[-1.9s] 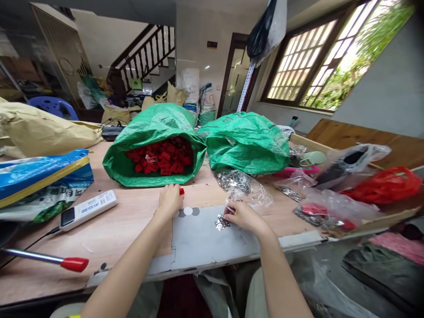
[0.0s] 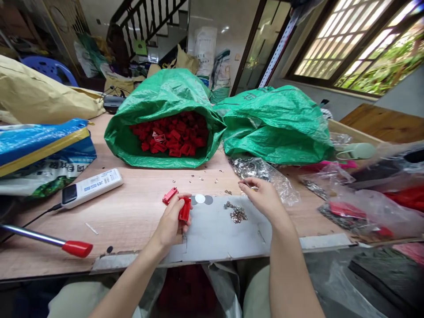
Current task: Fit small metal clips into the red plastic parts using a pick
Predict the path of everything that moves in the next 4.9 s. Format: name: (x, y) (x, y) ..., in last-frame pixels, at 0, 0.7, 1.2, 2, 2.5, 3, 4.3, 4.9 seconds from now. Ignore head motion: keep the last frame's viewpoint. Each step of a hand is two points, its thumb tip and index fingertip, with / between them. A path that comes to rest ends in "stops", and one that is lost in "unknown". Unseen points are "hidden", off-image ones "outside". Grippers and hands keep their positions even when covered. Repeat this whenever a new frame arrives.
red plastic part: (185, 209) (187, 208) (186, 207) (185, 206) (187, 207) (185, 207) (182, 233) (196, 212)
yellow-handled metal pick: hidden (231, 189) (222, 181) (216, 189) (208, 195) (208, 197) (197, 218) (232, 210)
left hand: (186, 197)/(190, 196) (189, 196)/(189, 204) (187, 195)/(188, 203) (185, 193)/(187, 202) (185, 194)/(190, 201) (184, 193)/(188, 201) (188, 216)/(188, 218) (200, 223)/(201, 206)
right hand: (240, 184)/(239, 185) (223, 190)/(222, 194) (217, 181)/(214, 182) (204, 190)/(205, 191) (192, 193)/(197, 193) (190, 195)/(195, 194) (183, 226)/(184, 223) (217, 208)/(214, 205)

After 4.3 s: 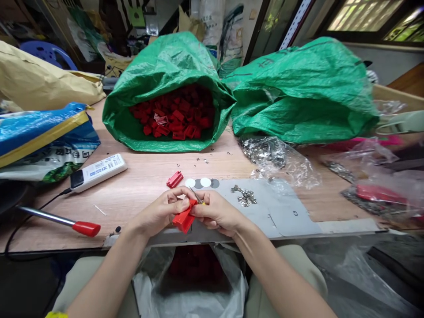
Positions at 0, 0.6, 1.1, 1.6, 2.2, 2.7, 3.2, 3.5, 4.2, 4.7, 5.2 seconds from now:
red plastic part: (185, 217) (200, 196) (198, 199) (197, 200) (198, 200) (196, 201) (195, 201) (196, 200) (197, 203) stops
yellow-handled metal pick: (201, 202) (240, 194) (247, 196) (226, 196) (225, 190) (216, 189) (214, 192) (212, 192) (210, 195) (211, 195) (214, 197)
left hand: (191, 201)/(193, 202) (205, 207)/(206, 190) (203, 204)/(203, 197) (202, 205)/(197, 200) (203, 206)/(197, 201) (202, 205)/(191, 203) (201, 205)/(191, 205) (200, 206)/(191, 205) (198, 209)/(191, 209) stops
right hand: (186, 210)/(188, 207) (224, 192)/(221, 189) (242, 197)/(246, 203) (218, 194)/(216, 198) (220, 195)/(220, 197) (203, 192)/(206, 197) (201, 194)/(205, 199) (205, 195)/(206, 199) (203, 199)/(208, 206) stops

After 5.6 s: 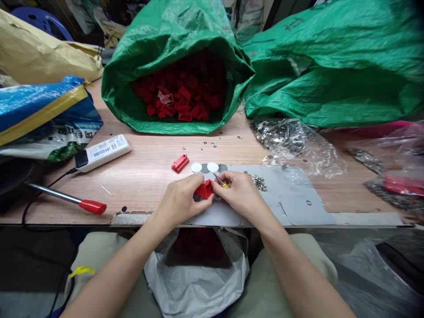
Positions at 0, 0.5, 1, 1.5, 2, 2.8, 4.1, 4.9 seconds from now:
red plastic part: (205, 189) (207, 185) (208, 185) (208, 186) (208, 186) (208, 186) (209, 187) (199, 175)
left hand: (209, 193)/(200, 193) (208, 189)/(209, 180) (208, 189)/(206, 183) (208, 190)/(206, 183) (208, 190)/(206, 183) (207, 190)/(205, 184) (209, 191)/(207, 186) (203, 177)/(198, 177)
right hand: (213, 184)/(216, 189) (222, 185)/(215, 188) (219, 188)/(217, 197) (218, 188)/(223, 201) (217, 188)/(216, 197) (214, 189)/(219, 200) (217, 188)/(215, 195) (221, 181)/(212, 176)

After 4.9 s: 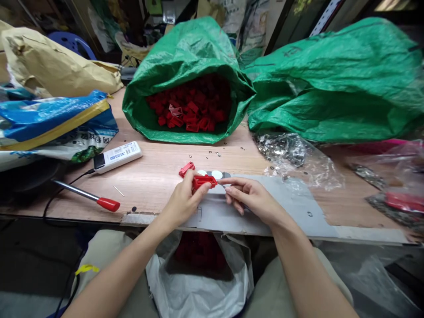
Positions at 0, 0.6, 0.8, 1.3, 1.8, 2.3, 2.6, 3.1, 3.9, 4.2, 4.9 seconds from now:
red plastic part: (204, 181) (198, 178) (198, 178) (194, 264) hidden hidden hidden hidden hidden hidden hidden
red plastic part: (187, 169) (187, 169) (187, 169) (190, 164) (191, 169) (193, 168) (196, 172) (200, 183) (206, 189) (205, 186) (206, 185)
yellow-handled metal pick: (224, 186) (208, 178) (209, 176) (256, 170) (243, 175) (233, 175) (231, 182) (235, 185) (226, 183) (229, 182) (219, 177)
left hand: (208, 182)/(204, 183) (195, 166)/(199, 187) (194, 165)/(196, 187) (198, 179)/(196, 171) (192, 167)/(189, 157) (188, 161)/(192, 160) (202, 176)/(199, 163) (203, 187)/(206, 175) (205, 188)/(212, 183) (206, 187)/(211, 182) (208, 187)/(208, 179)
right hand: (225, 188)/(216, 183) (211, 184)/(201, 175) (213, 180)/(206, 172) (252, 155)/(251, 148) (231, 170)/(231, 170) (227, 175)/(225, 176) (224, 181)/(220, 182) (226, 182)/(224, 186) (211, 182)/(212, 177) (214, 182)/(214, 176) (214, 178)/(214, 186)

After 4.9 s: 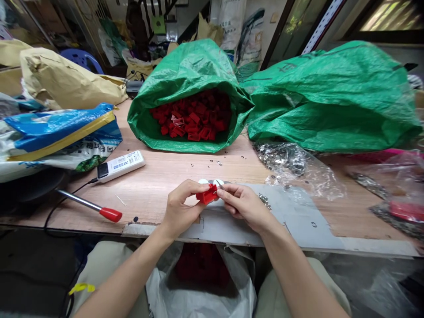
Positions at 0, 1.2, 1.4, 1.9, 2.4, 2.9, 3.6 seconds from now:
red plastic part: (208, 194) (212, 202) stops
yellow-handled metal pick: (221, 186) (275, 189) (264, 194) (272, 207) (260, 203) (249, 200) (243, 198)
left hand: (210, 197)/(210, 189) (214, 207)/(218, 200) (213, 205)/(217, 197) stops
right hand: (216, 188)/(216, 196) (256, 186)/(260, 191) (249, 194)/(252, 194) (265, 210)/(264, 211) (251, 203)/(248, 202) (242, 199)/(240, 201) (237, 200)/(236, 202)

